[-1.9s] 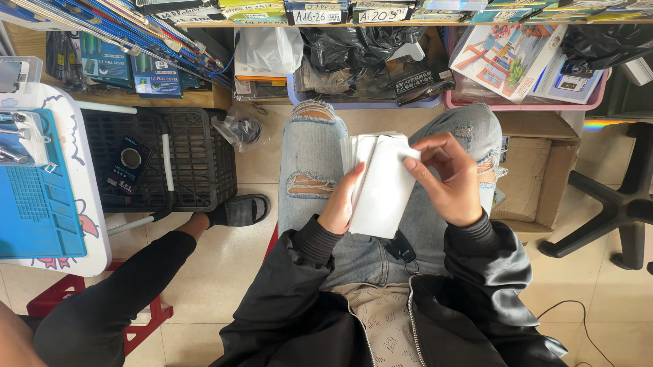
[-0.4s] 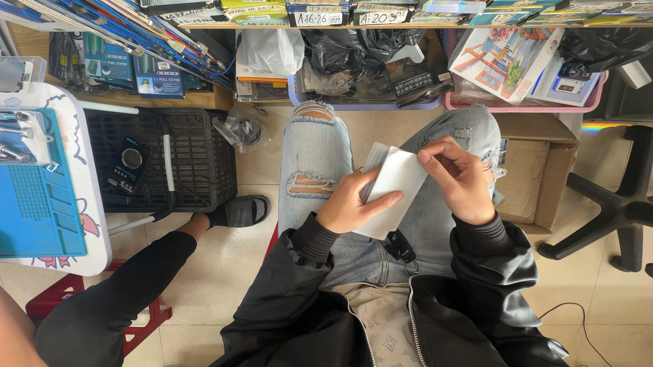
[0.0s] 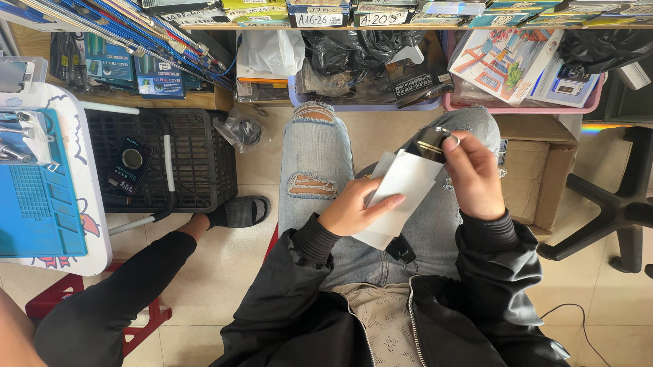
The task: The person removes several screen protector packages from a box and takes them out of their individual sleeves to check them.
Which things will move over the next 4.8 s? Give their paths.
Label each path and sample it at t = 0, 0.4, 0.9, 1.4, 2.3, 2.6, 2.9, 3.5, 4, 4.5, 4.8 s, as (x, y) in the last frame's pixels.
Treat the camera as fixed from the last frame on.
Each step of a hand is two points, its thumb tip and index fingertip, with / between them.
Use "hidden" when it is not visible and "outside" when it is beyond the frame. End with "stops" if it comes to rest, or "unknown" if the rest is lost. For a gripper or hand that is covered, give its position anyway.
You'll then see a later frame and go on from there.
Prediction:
stack of white screen protector sleeves: (380, 173) (371, 198) (372, 230) (372, 223) (373, 236) (373, 235) (373, 225) (374, 229) (375, 233) stops
white paper sleeve: (398, 196) (396, 190) (384, 205) (379, 198) (388, 208) (384, 206) (378, 196) (385, 200) (386, 205) stops
black screen protector with gold logo: (428, 145) (506, 125) (415, 157) (401, 141) (416, 156) (411, 154) (397, 137) (410, 145) (413, 150) (416, 152) (415, 163)
left hand: (402, 199)/(397, 199) (389, 186)/(397, 182) (382, 180)/(382, 201) (365, 167)/(374, 187) (378, 180)/(375, 201) (378, 178)/(374, 200) (366, 166)/(371, 187) (372, 174)/(376, 192) (378, 176)/(374, 198) (381, 179)/(373, 201) (385, 181)/(375, 203)
right hand: (453, 142)/(444, 148) (549, 124)/(542, 119) (452, 134)/(462, 107) (411, 172)/(398, 139) (465, 153)/(451, 128) (434, 157)/(433, 122) (400, 179)/(388, 144) (449, 155)/(413, 141) (421, 166)/(411, 133) (432, 162)/(391, 161) (455, 150)/(438, 116)

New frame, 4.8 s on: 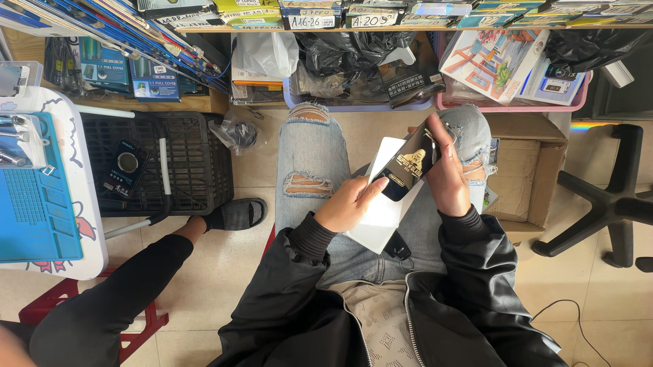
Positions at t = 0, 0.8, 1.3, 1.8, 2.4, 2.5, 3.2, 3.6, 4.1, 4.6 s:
stack of white screen protector sleeves: (369, 234) (373, 227) (371, 222) (372, 229) (372, 226) (372, 230) (371, 222) (363, 209) (371, 227) (369, 215)
white paper sleeve: (384, 207) (380, 200) (377, 194) (382, 201) (379, 198) (381, 201) (376, 192) (362, 178) (380, 196) (367, 186)
black screen protector with gold logo: (410, 160) (403, 143) (393, 134) (402, 143) (397, 139) (403, 143) (390, 133) (362, 116) (394, 140) (372, 123)
left hand: (381, 179)/(371, 201) (373, 169)/(372, 191) (367, 159)/(374, 181) (375, 170)/(376, 192) (370, 166)/(371, 188) (375, 169)/(375, 191) (365, 163)/(364, 188) (345, 151)/(358, 170) (369, 170)/(370, 190) (354, 153)/(368, 171)
right hand: (449, 146)/(431, 114) (428, 160)/(396, 152) (409, 167)/(388, 147) (440, 151)/(414, 134) (424, 159)/(395, 149) (432, 154)/(406, 138) (410, 143)/(396, 116) (383, 152)/(359, 141) (421, 122)/(419, 87) (385, 169)/(362, 157)

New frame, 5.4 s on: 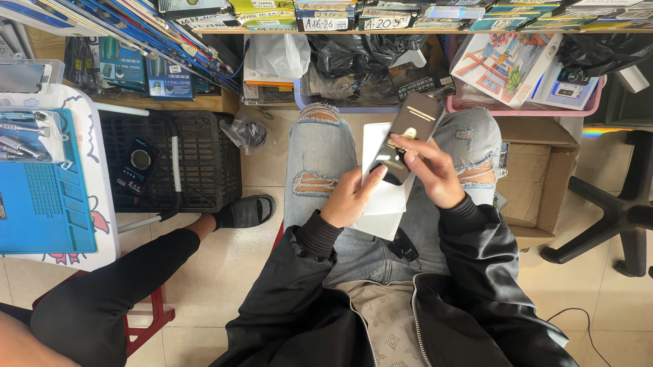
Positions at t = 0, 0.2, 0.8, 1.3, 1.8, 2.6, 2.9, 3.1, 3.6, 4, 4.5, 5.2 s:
stack of white screen protector sleeves: (379, 224) (379, 227) (372, 224) (374, 160) (381, 162) (380, 159) (379, 158) (378, 157) (374, 154) stops
white paper sleeve: (385, 195) (382, 179) (383, 179) (393, 187) (398, 192) (396, 193) (394, 192) (393, 193) (388, 199) stops
black screen protector with gold logo: (406, 139) (408, 144) (429, 132) (486, 116) (467, 119) (455, 122) (457, 119) (456, 120) (455, 125) (459, 124) (449, 129) (421, 139)
left hand: (382, 172)/(375, 191) (398, 181)/(383, 194) (381, 168)/(373, 187) (391, 177)/(380, 194) (396, 183)/(383, 199) (394, 182)/(386, 195) (392, 183)/(391, 190) (393, 181)/(394, 185) (391, 177)/(391, 177) (388, 177)/(388, 179) (387, 175)/(391, 174) (384, 175)/(386, 173)
right hand: (406, 157)/(397, 137) (410, 154)/(419, 122) (434, 138)/(458, 106) (476, 123)/(495, 103) (459, 128)/(478, 107) (452, 132)/(471, 109) (450, 129)/(469, 106) (449, 129)/(467, 107) (451, 131)/(469, 108) (452, 132)/(470, 111) (442, 139)/(458, 118) (414, 152)/(443, 109)

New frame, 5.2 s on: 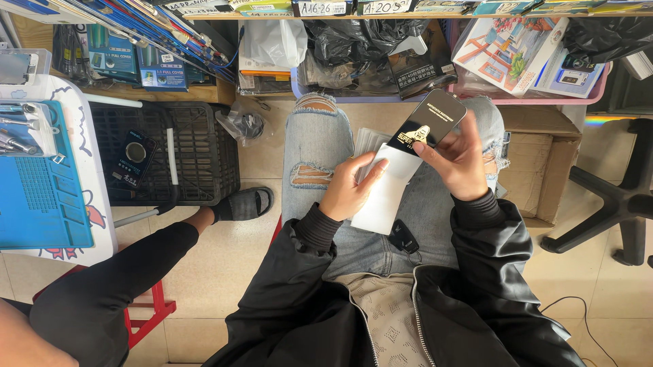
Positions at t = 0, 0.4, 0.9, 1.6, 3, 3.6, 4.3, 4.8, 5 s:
stack of white screen protector sleeves: (368, 144) (368, 144) (366, 144) (366, 143) (393, 174) (394, 178) (400, 221) (389, 229) (392, 221)
white paper sleeve: (385, 190) (386, 190) (382, 189) (383, 187) (536, 186) (492, 190) stops
black screen protector with gold logo: (420, 131) (414, 139) (408, 135) hidden hidden hidden hidden hidden hidden
left hand: (383, 167)/(384, 165) (384, 167)/(386, 166) (384, 166)/(386, 166) (390, 161)/(391, 160) (383, 149)/(399, 154) (390, 161)/(401, 154) (409, 211)/(410, 183) (404, 232)/(406, 201) (406, 234)/(398, 193)
right hand: (413, 144)/(443, 100) (420, 140)/(442, 98) (406, 157)/(417, 112) (394, 171)/(391, 146) (538, 193)/(537, 193) (469, 200)/(469, 201) (437, 198)/(440, 187) (422, 194)/(422, 191) (421, 188)/(421, 184)

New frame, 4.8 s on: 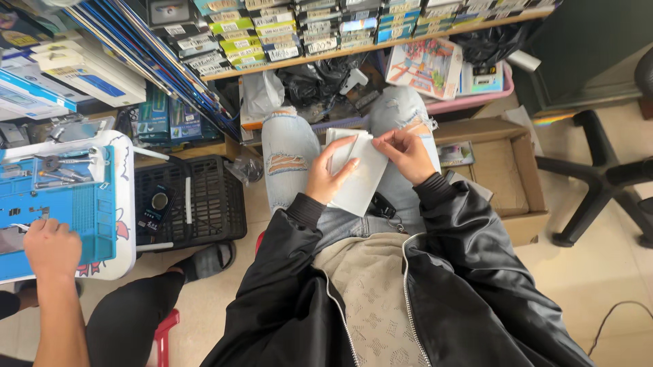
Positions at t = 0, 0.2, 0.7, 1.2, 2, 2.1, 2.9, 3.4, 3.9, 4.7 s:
black screen protector with gold logo: hidden hidden (389, 132) (398, 122) (375, 131) (374, 134) (375, 133) (363, 125) (366, 127) (372, 126)
left hand: (361, 161)/(355, 137) (367, 171)/(355, 145) (375, 169)/(365, 153) (370, 164)/(375, 162) (357, 156)/(363, 158) (359, 153)/(366, 154) (361, 151)/(368, 153) (352, 145)/(359, 148) (355, 145)/(363, 151) (360, 147)/(368, 151)
right hand: (373, 142)/(375, 143) (374, 143)/(375, 143) (392, 121)/(392, 123) (412, 110)/(411, 115) (393, 120)/(404, 94) (389, 125)/(394, 95) (405, 119)/(389, 101) (384, 134)/(362, 132) (383, 137)/(366, 123) (393, 126)/(375, 116)

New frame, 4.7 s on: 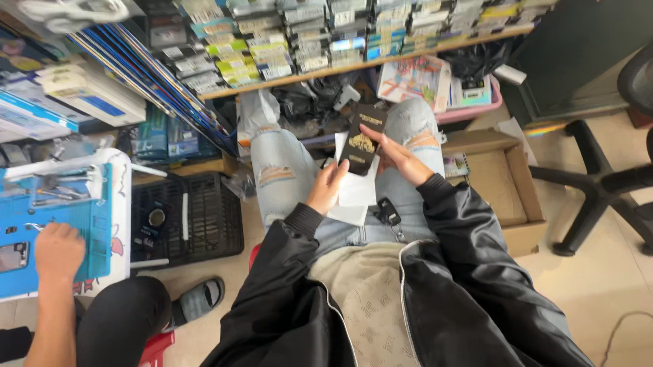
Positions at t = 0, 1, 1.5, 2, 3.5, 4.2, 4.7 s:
right hand: (383, 140)/(365, 131) (359, 159)/(347, 143) (385, 135)/(379, 115) (377, 146)/(362, 149) (353, 160)/(340, 160) (359, 163)/(343, 149) (377, 145)/(381, 123)

